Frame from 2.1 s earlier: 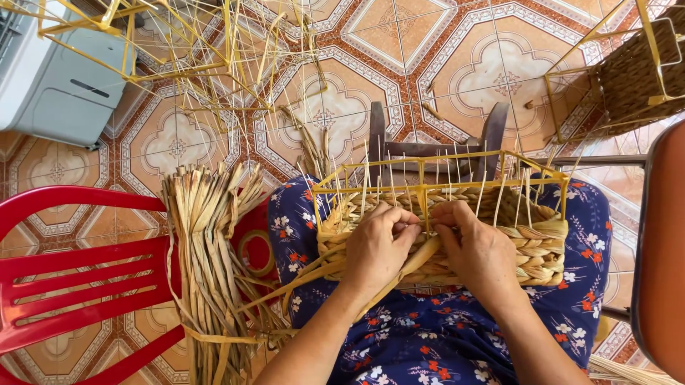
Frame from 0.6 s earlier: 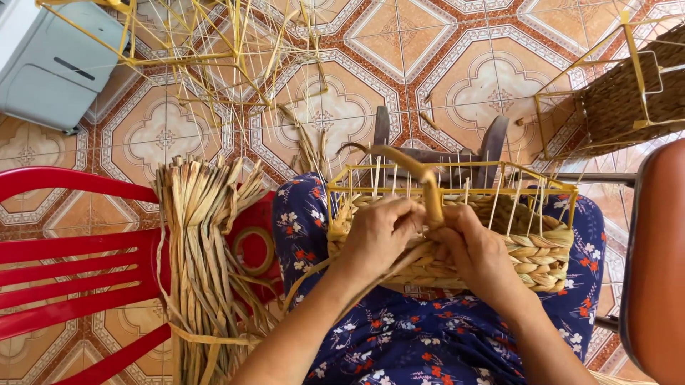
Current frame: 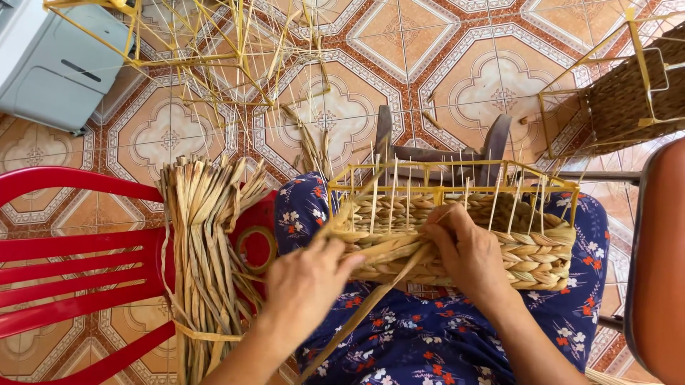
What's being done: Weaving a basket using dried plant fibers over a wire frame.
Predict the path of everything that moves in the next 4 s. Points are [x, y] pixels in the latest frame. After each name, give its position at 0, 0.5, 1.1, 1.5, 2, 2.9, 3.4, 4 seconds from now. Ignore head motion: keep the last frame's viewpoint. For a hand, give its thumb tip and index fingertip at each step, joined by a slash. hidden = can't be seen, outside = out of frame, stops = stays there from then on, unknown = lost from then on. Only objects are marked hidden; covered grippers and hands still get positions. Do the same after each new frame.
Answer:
dried fiber weaving strands: [369, 246] [349, 237] [363, 201] [405, 221] [344, 228] [328, 198] [343, 218] [363, 233]
left hand: [356, 258]/[337, 244] [404, 313]/[399, 232] [398, 236]/[394, 225] [427, 270]/[427, 257] [340, 240]/[335, 219] [378, 267]/[368, 242] [384, 221]/[387, 209] [356, 245]/[348, 220]
right hand: [429, 226]/[436, 221] [445, 219]/[447, 202] [414, 228]/[415, 217] [420, 231]/[417, 218] [411, 223]/[415, 211] [390, 227]/[397, 220] [405, 216]/[402, 208] [392, 226]/[397, 215]

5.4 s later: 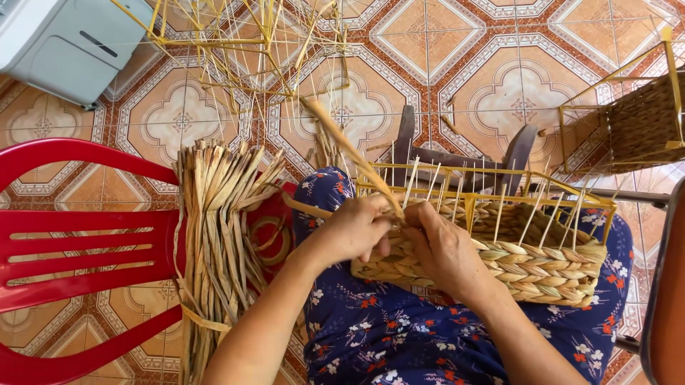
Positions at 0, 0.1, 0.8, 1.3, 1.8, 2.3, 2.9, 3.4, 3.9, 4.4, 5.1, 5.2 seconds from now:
dried fiber weaving strands: [377, 184] [411, 196] [357, 231] [355, 226] [365, 183] [352, 190] [351, 196] [362, 233] [359, 233] [350, 199] [352, 237] [352, 230]
left hand: [388, 217]/[390, 219] [401, 209]/[409, 212] [345, 226]/[332, 213] [365, 240]/[362, 223] [377, 216]/[376, 220] [351, 264]/[336, 258] [350, 213]/[367, 217] [356, 246]/[343, 231] [353, 240]/[352, 232] [363, 249]/[353, 226] [359, 207]/[369, 201] [342, 211]/[349, 206]
right hand: [410, 232]/[412, 217] [411, 229]/[413, 216] [401, 222]/[407, 218] [375, 249]/[378, 224] [393, 228]/[394, 211] [391, 226]/[392, 213] [391, 214]/[390, 211] [383, 223]/[388, 216] [383, 229]/[379, 214] [373, 220]/[374, 212] [372, 216]/[374, 216] [376, 216]/[372, 210]

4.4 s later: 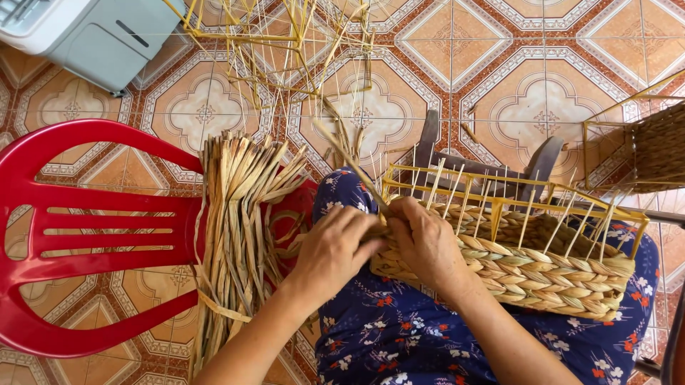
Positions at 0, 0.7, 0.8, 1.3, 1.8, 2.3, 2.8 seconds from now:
dried fiber weaving strands: [372, 198] [369, 236] [371, 229] [356, 221] [345, 209] [357, 201] [361, 190]
left hand: [382, 248]/[374, 225] [378, 207]/[389, 202] [361, 209]/[367, 205] [323, 208]/[318, 203] [367, 232]/[363, 228] [382, 239]/[370, 229] [373, 204]/[378, 202]
right hand: [394, 220]/[395, 212] [392, 217]/[393, 217] [397, 217]/[393, 210] [397, 219]/[400, 210] [395, 222]/[392, 210] [392, 221]/[394, 206] [380, 233]/[387, 213]

